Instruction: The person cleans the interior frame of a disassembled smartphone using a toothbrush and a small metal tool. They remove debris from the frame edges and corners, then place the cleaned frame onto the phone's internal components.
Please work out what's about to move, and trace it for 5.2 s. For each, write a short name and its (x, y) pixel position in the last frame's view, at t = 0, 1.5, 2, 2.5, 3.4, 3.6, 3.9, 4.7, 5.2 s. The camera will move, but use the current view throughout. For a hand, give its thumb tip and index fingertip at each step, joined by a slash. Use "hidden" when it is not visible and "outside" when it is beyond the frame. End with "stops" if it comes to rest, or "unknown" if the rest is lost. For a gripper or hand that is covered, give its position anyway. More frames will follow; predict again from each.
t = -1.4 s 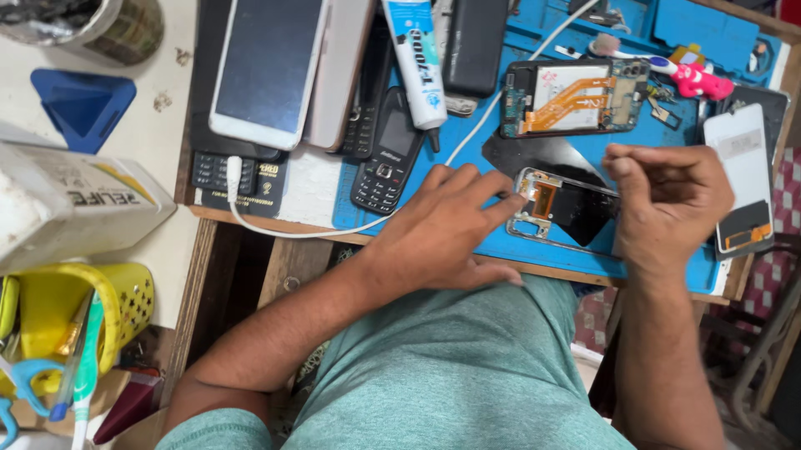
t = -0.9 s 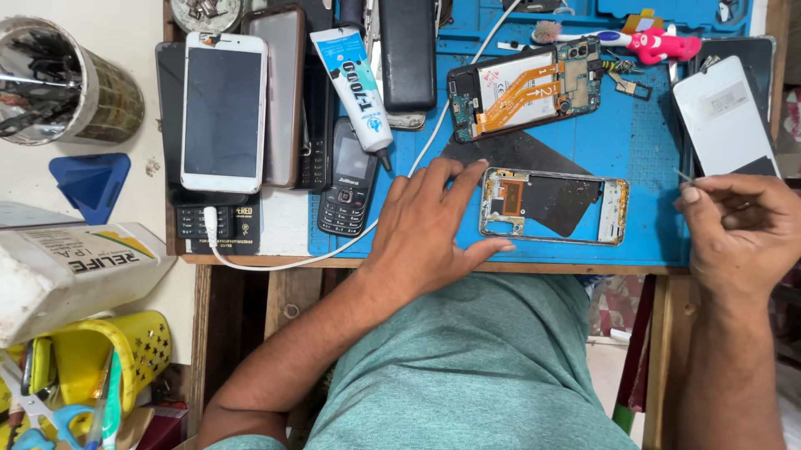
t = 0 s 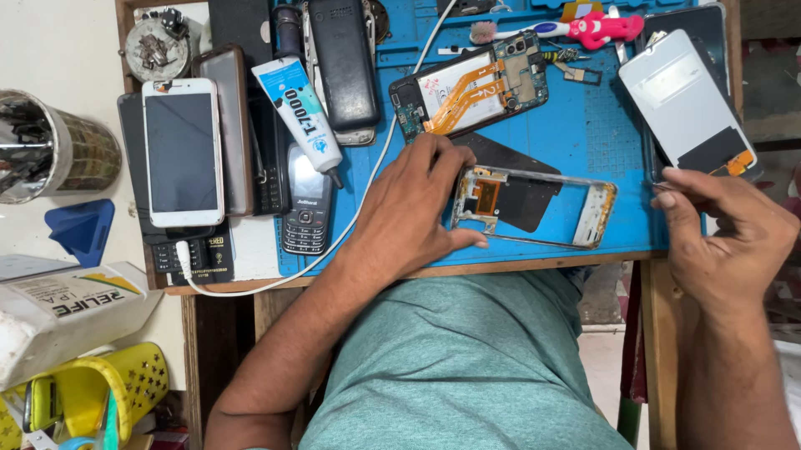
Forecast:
silver smartphone frame: (534, 207) (479, 198) (475, 201) (476, 204) (479, 211) stops
small thin metal blade: (657, 185) (566, 149) (542, 129) (528, 137) (519, 145) (519, 150) (519, 152) (516, 162) (519, 146)
left hand: (479, 246)/(466, 160) (519, 153)/(526, 113) (503, 186)/(526, 133) (496, 192)/(509, 140) (496, 193)/(504, 144) (504, 201)/(502, 145) (499, 206)/(498, 147) (503, 211)/(499, 148) (500, 212)/(498, 148)
right hand: (668, 184)/(675, 173) (572, 155)/(572, 145) (552, 137)/(555, 127) (534, 144)/(540, 137) (527, 152)/(531, 143) (526, 157)/(530, 151) (525, 157)/(530, 153) (521, 168)/(528, 166) (529, 151)/(536, 152)

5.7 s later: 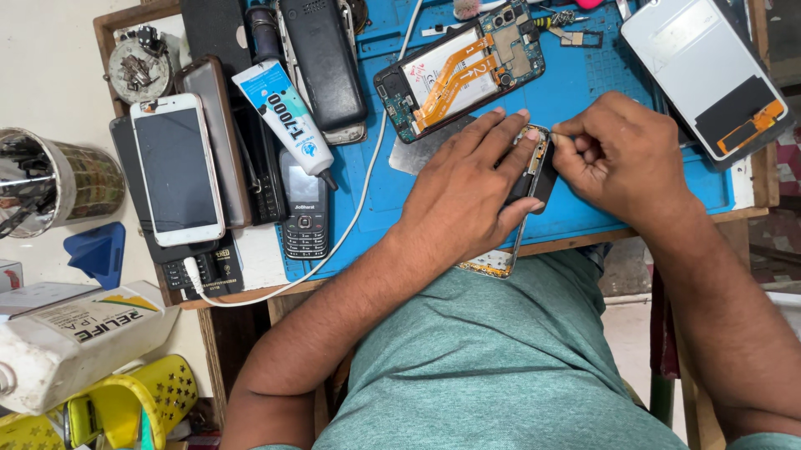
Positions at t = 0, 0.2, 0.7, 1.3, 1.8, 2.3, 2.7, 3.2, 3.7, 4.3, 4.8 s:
silver smartphone frame: (511, 201) (510, 202) (510, 206) (508, 205) (505, 208) (505, 206) (506, 205) (503, 205) (524, 170) (507, 157) (502, 154)
small thin metal blade: (546, 130) (546, 128) (548, 139) (542, 136) (537, 136) (543, 136) (539, 135) (570, 122) (590, 131) (580, 126) (586, 144)
left hand: (537, 209)/(528, 134) (536, 208)/(526, 135) (537, 213)/(526, 135) (535, 215)/(523, 137) (532, 216)/(520, 140) (533, 215)/(521, 139) (536, 213)/(521, 137) (528, 219)/(531, 147) (545, 205)/(528, 125) (558, 179)/(549, 116) (557, 178)/(542, 117)
right hand: (557, 136)/(568, 131) (551, 134)/(564, 129) (551, 146)/(564, 141) (546, 143)/(560, 139) (543, 138)/(557, 139) (548, 139)/(562, 142) (547, 142)/(561, 142) (579, 124)/(587, 127) (598, 136)/(601, 129) (591, 130)/(589, 119) (597, 145)/(599, 138)

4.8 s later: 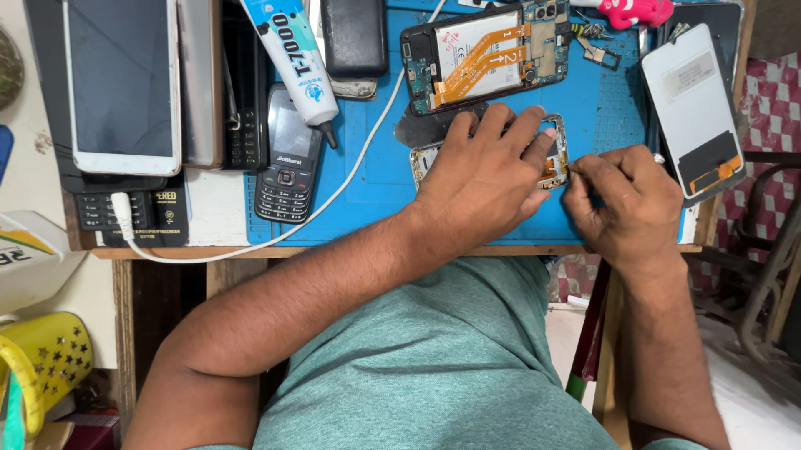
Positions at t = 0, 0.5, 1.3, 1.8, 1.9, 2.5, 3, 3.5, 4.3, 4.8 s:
silver smartphone frame: (491, 160) (487, 165) (489, 163) (489, 164) (491, 162) (491, 164) (494, 164) (492, 169) (503, 169) (508, 170)
small thin metal blade: (567, 169) (563, 140) (567, 149) (568, 153) (569, 163) (570, 179) (571, 176) (569, 175) (572, 171) (559, 181)
left hand: (540, 197)/(541, 131) (535, 197)/(537, 133) (538, 190)/(539, 115) (539, 194)/(540, 120) (539, 188)/(540, 118) (541, 186)/(537, 118) (547, 194)/(542, 106) (538, 198)/(534, 111) (516, 209)/(533, 109) (518, 212)/(528, 116)
right hand: (576, 171)/(582, 166) (574, 146)/(577, 148) (578, 155)/(581, 155) (581, 159)/(581, 159) (583, 161)/(582, 157) (583, 182)/(581, 179) (581, 180)/(588, 180) (579, 173)/(587, 181) (577, 173)/(588, 187) (560, 184)/(571, 194)

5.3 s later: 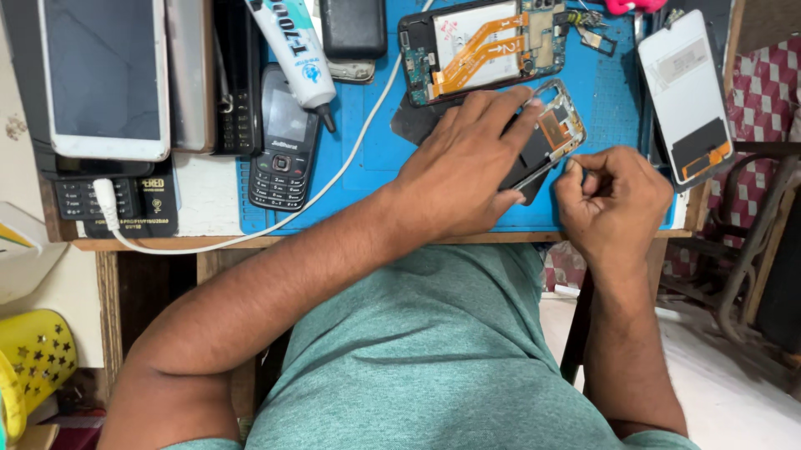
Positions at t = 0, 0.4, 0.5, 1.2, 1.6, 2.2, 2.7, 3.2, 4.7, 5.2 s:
small thin metal blade: (567, 157) (545, 172) (579, 149) (576, 149) (574, 149) (573, 151) hidden hidden (550, 162) (561, 153)
left hand: (516, 202)/(533, 101) (515, 196)/(528, 104) (518, 200)/(529, 105) (515, 195)/(528, 103) (516, 198)/(531, 104) (515, 200)/(529, 104) (517, 198)/(528, 102) (517, 198)/(530, 102) (518, 196)/(527, 101) (463, 229)/(470, 142)
right hand: (575, 160)/(583, 174) (554, 172)/(561, 178) (578, 157)/(582, 165) (578, 155)/(580, 164) (571, 159)/(576, 171) (569, 159)/(574, 169) (571, 154)/(576, 167) (560, 164)/(570, 172) (559, 169)/(564, 162) (567, 160)/(573, 162)

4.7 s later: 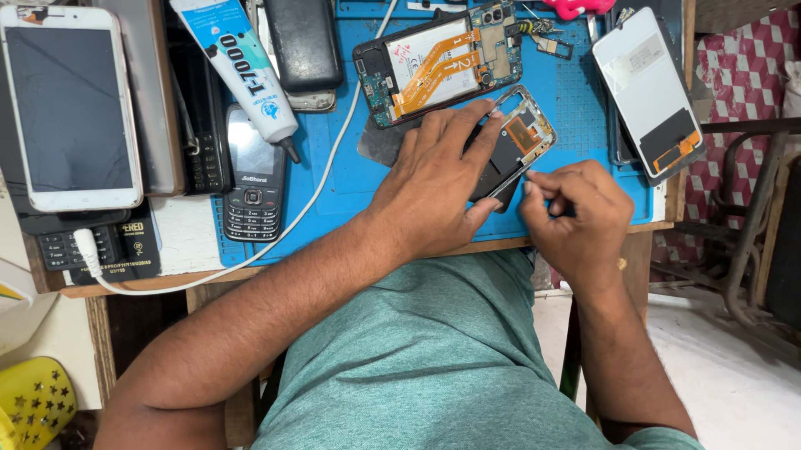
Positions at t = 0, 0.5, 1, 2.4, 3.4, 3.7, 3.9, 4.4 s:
silver smartphone frame: (492, 159) (482, 163) (470, 159) (452, 164) stops
small thin metal blade: (524, 172) (536, 163) (483, 202) (440, 237) (437, 238) (436, 239) (456, 220) (448, 235)
left hand: (495, 210)/(493, 116) (439, 252)/(435, 165) (433, 243)/(420, 167) (420, 245)/(408, 179) (421, 246)/(406, 180) (421, 243)/(408, 177) (418, 242)/(407, 177) (419, 223)/(407, 172)
right hand: (534, 179)/(538, 172) (542, 169)/(548, 171) (490, 208)/(494, 204) (454, 240)/(458, 246) (450, 237)/(458, 243) (449, 236)/(457, 244) (457, 225)/(468, 234) (456, 237)/(464, 242)

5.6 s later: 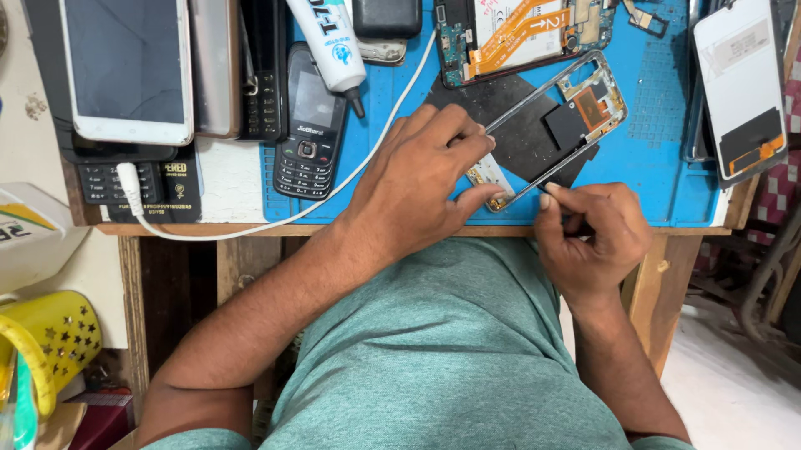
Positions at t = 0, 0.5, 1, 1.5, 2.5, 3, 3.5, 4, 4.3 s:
silver smartphone frame: (543, 132) (559, 134) (560, 132) (556, 132) (567, 130) (563, 130) (564, 126) (550, 122) (541, 116)
small thin metal blade: (542, 188) (574, 186) (524, 206) (522, 198) (597, 168) (554, 190) (572, 191) (595, 144) (558, 90)
left hand: (498, 197)/(489, 146) (481, 185)/(499, 142) (498, 216)/(492, 132) (498, 216)/(490, 133) (477, 183)/(487, 132) (478, 183)/(484, 144) (492, 203)/(453, 60) (514, 215)/(490, 121) (500, 241)/(483, 150)
right hand: (546, 192)/(555, 191) (580, 187)/(586, 184) (529, 209)/(538, 210) (522, 206)/(536, 214) (604, 169)/(608, 171) (563, 193)/(565, 186) (581, 194)/(584, 185) (603, 146)/(612, 136) (573, 100)/(578, 91)

